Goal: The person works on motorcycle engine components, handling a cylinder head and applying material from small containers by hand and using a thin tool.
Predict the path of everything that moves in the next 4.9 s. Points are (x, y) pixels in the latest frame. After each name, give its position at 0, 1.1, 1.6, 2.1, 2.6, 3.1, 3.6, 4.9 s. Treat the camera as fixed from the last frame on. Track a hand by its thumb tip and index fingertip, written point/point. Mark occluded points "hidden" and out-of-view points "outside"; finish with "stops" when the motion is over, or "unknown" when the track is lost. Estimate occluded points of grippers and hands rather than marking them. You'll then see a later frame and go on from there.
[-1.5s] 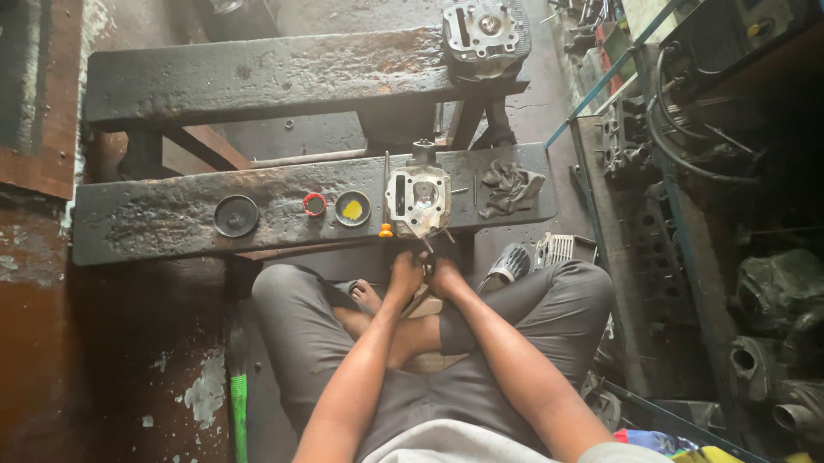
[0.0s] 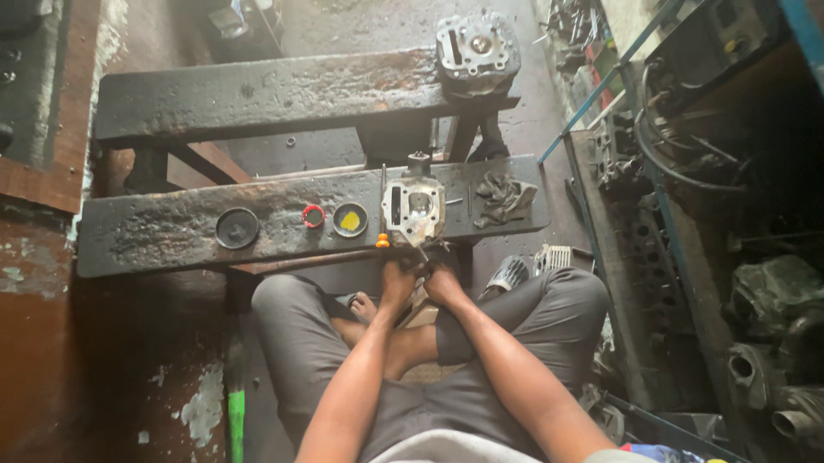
left hand: (416, 269)/(411, 263) (414, 269)/(415, 267) (421, 271)/(414, 271) (415, 272)/(413, 270) (416, 275)/(418, 270) (416, 275)/(417, 272) (415, 274)/(413, 269) (394, 267)/(390, 261)

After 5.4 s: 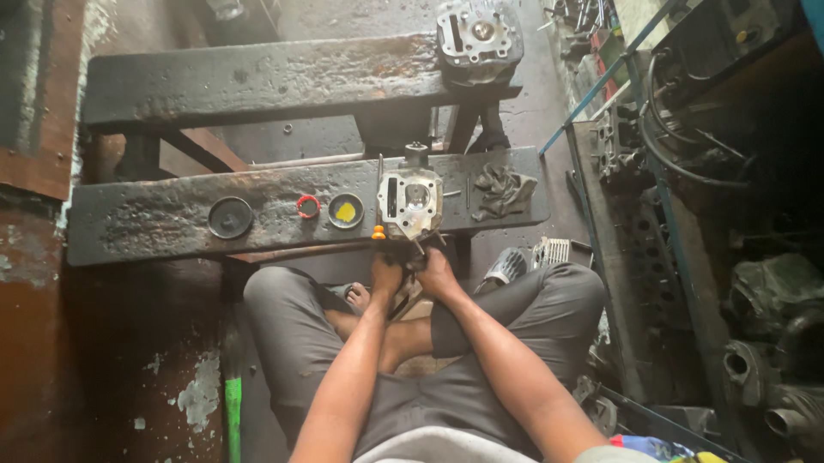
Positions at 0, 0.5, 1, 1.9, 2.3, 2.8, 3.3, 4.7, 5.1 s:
left hand: (393, 261)/(390, 256) (395, 263)/(391, 257) (392, 263)/(384, 257) (185, 266)/(196, 236) (126, 223)/(140, 201) (76, 92)/(94, 90) (324, 248)/(329, 253) (380, 285)/(372, 281) (373, 285)/(362, 282)
right hand: (420, 271)/(418, 259) (416, 269)/(420, 252) (412, 275)/(420, 264) (418, 305)/(431, 292) (403, 262)/(419, 254) (407, 235)/(422, 235) (454, 247)/(447, 247) (414, 248)/(407, 251) (417, 259)/(410, 262)

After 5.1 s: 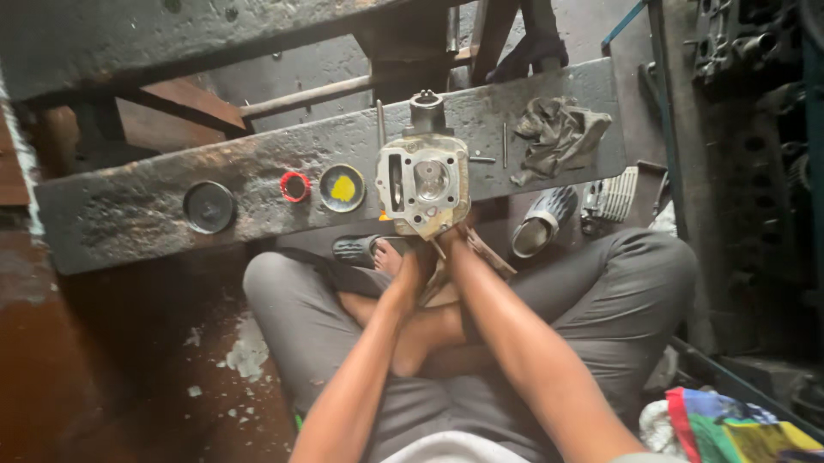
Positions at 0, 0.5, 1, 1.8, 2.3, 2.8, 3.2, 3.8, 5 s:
left hand: (395, 236)/(382, 233) (413, 243)/(388, 238) (406, 244)/(385, 239) (403, 246)/(387, 239) (397, 238)/(384, 232) (387, 238)/(376, 234) (389, 239)/(371, 236) (392, 238)/(385, 234) (362, 227)/(342, 204)
right hand: (443, 208)/(435, 211) (445, 196)/(437, 199) (441, 219)/(433, 222) (440, 205)/(432, 209) (435, 237)/(427, 242) (430, 241)/(422, 247) (443, 226)/(435, 232) (449, 212)/(440, 218) (479, 240)/(475, 237)

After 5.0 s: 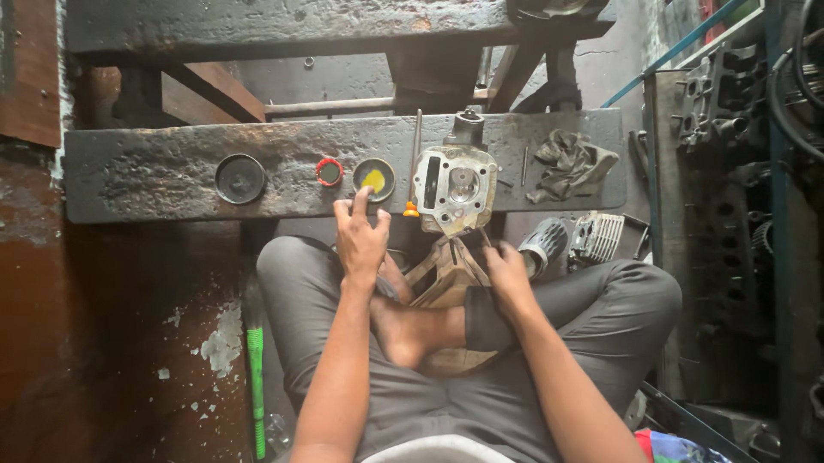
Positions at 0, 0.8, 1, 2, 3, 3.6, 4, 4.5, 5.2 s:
left hand: (384, 210)/(370, 185) (386, 206)/(376, 185) (387, 206)/(376, 185) (465, 233)/(456, 194) (379, 230)/(376, 189) (452, 241)/(446, 201) (479, 239)/(465, 193) (486, 244)/(432, 187) (442, 244)/(438, 248)
right hand: (487, 243)/(483, 242) (450, 247)/(456, 236) (452, 249)/(456, 237) (447, 244)/(453, 232) (443, 242)/(457, 241) (452, 238)/(455, 229) (462, 238)/(456, 230) (455, 240)/(456, 228) (459, 241)/(467, 224)

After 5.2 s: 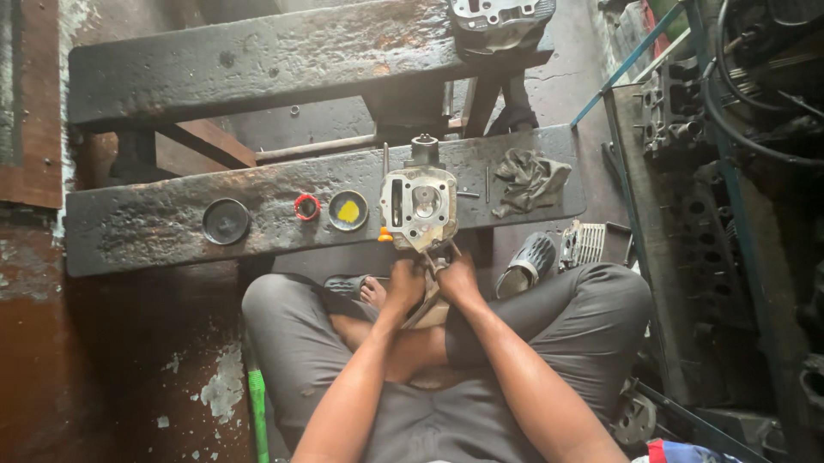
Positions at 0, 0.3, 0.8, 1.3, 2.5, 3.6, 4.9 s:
grey cloth rag: (529, 181) (529, 181) (529, 181) (529, 181) (529, 181) (529, 181) (493, 160)
thin grey rubber hose: hidden hidden hidden hidden hidden (481, 264) (489, 175)
metal engine valve: (426, 208) (422, 207) (422, 210) (422, 226) (423, 206) stops
left hand: (420, 264)/(416, 267) (418, 259)/(421, 250) (430, 270)/(427, 259) (426, 293)/(427, 285) (389, 236)/(376, 242) (415, 230)/(423, 233) (397, 236)/(406, 226)
right hand: (433, 259)/(439, 241) (447, 257)/(448, 248) (415, 262)/(411, 261) (421, 233)/(415, 233) (438, 257)/(426, 261) (512, 268)/(510, 258) (496, 148)/(496, 140)

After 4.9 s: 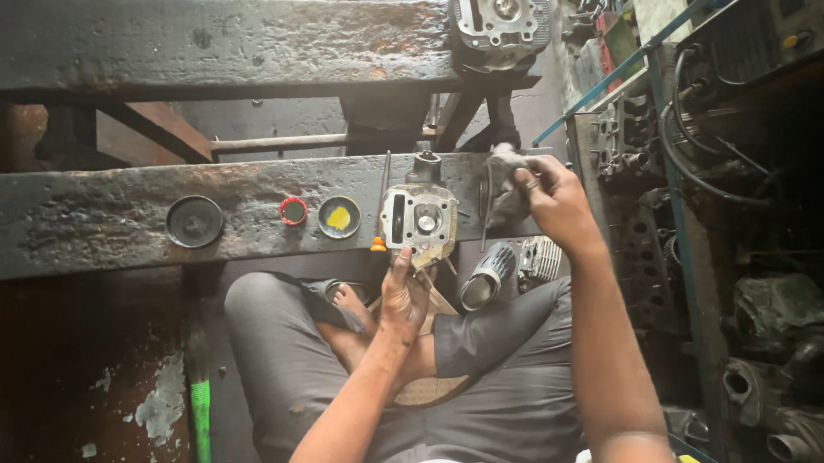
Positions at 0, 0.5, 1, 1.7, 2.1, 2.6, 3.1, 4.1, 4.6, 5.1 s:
grey cloth rag: (507, 184) (415, 206) (417, 206) (502, 316) (455, 403) (455, 385) (442, 393) (475, 389) (484, 444) (502, 460)
metal engine valve: (426, 224) hidden hidden hidden (417, 325) hidden hidden (460, 384) (466, 388) (471, 392)
left hand: (406, 254)/(411, 243) (410, 258)/(416, 240) (416, 261)/(421, 244) (424, 334)/(435, 320) (444, 363)/(451, 363) (429, 362)/(436, 375) (391, 343)/(383, 330) (452, 398)/(448, 391) (475, 393)/(477, 390) (476, 393)/(475, 387)
right hand: (514, 173)/(511, 165) (437, 242)/(420, 212) (417, 216)/(431, 194) (560, 317)/(560, 298) (475, 391)/(465, 394) (487, 403)/(480, 403) (479, 410)/(484, 413) (503, 366)/(499, 348) (486, 395)/(476, 368) (483, 414)/(461, 401)

